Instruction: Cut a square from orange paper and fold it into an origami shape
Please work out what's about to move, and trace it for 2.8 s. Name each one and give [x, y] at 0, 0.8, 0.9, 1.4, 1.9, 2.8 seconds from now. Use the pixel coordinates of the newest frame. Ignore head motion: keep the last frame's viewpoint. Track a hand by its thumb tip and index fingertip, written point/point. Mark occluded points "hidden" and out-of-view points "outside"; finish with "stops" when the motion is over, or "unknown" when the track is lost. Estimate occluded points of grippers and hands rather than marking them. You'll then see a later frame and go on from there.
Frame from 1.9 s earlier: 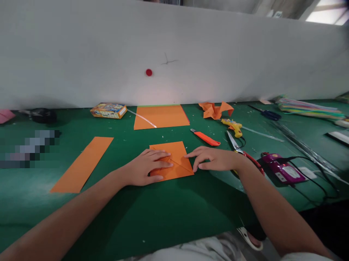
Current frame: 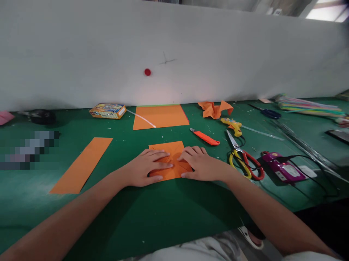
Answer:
right hand: [181, 176]/[180, 163] [189, 173]/[182, 164] [190, 173]/[182, 164] [195, 174]/[181, 163] [190, 175]/[181, 163] [190, 175]/[182, 163]

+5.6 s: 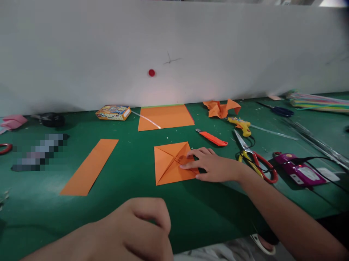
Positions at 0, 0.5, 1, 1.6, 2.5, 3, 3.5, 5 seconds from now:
right hand: [197, 176]/[181, 169] [197, 176]/[181, 169] [196, 176]/[182, 169] [197, 177]/[181, 168] [195, 178]/[179, 159] [196, 176]/[184, 162] [196, 178]/[173, 162] [190, 162]/[183, 162]

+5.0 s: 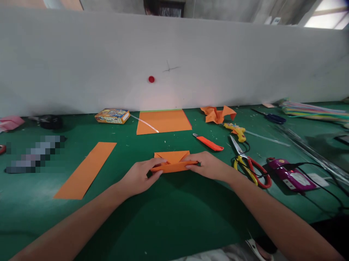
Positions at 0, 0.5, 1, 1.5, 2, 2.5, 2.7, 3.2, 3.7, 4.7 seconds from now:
left hand: [160, 171]/[165, 162] [143, 159]/[154, 161] [143, 158]/[152, 160] [152, 163]/[161, 154] [160, 168]/[167, 160] [159, 167]/[164, 164] [160, 167]/[165, 165] [166, 178]/[173, 174] [166, 177]/[173, 174] [169, 192]/[172, 174]
right hand: [187, 167]/[180, 166] [190, 171]/[183, 173] [190, 173]/[184, 175] [191, 169]/[183, 171] [191, 168]/[187, 169] [186, 159]/[194, 165] [186, 159]/[194, 165] [189, 168]/[184, 159] [190, 170]/[184, 166] [190, 170]/[185, 166]

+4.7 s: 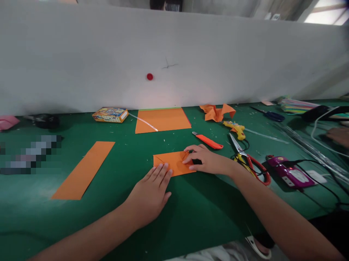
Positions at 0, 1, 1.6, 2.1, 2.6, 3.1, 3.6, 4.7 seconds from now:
left hand: [169, 191]/[172, 172] [173, 207]/[174, 172] [174, 207]/[174, 173] [173, 207]/[173, 173] [174, 206]/[173, 173] [174, 206]/[173, 172] [174, 206]/[174, 172] [164, 179]/[169, 179]
right hand: [190, 169]/[184, 165] [181, 173]/[175, 175] [179, 177]/[174, 178] [181, 176]/[181, 181] [188, 175]/[191, 180] [195, 173]/[195, 176] [199, 169]/[198, 172] [188, 171]/[189, 178]

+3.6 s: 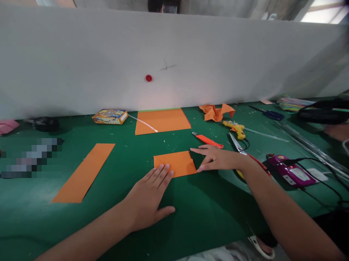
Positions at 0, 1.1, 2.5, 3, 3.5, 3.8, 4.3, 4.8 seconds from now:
folded orange paper square: [175, 165] [174, 165] [175, 170] stops
left hand: [175, 207]/[174, 173] [165, 180]/[169, 180] [164, 167]/[169, 163] [168, 180]/[170, 169] [165, 182]/[169, 171] [164, 187]/[173, 173] [177, 196]/[178, 175] [173, 195]/[172, 173]
right hand: [199, 169]/[198, 173] [188, 172]/[189, 179] [190, 162]/[179, 163] [191, 169]/[184, 172] [196, 174]/[183, 174] [196, 176]/[183, 174] [193, 176]/[177, 167] [197, 167]/[192, 166]

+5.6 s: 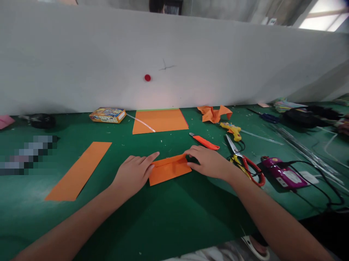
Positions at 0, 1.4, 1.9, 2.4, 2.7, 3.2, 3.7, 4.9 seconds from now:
folded orange paper square: [170, 169] [166, 165] [169, 165] [171, 170] [171, 170] [170, 169] [167, 165] [168, 161]
left hand: [152, 163]/[157, 153] [147, 159]/[154, 156] [151, 172]/[159, 168] [156, 187]/[165, 175] [157, 188]/[166, 178] [159, 185]/[167, 177] [158, 177]/[162, 177] [157, 175]/[152, 181]
right hand: [189, 163]/[184, 156] [189, 162]/[184, 170] [192, 163]/[184, 167] [187, 168]/[176, 169] [186, 168]/[174, 170] [194, 174]/[175, 174] [183, 193]/[168, 175] [186, 172]/[184, 175]

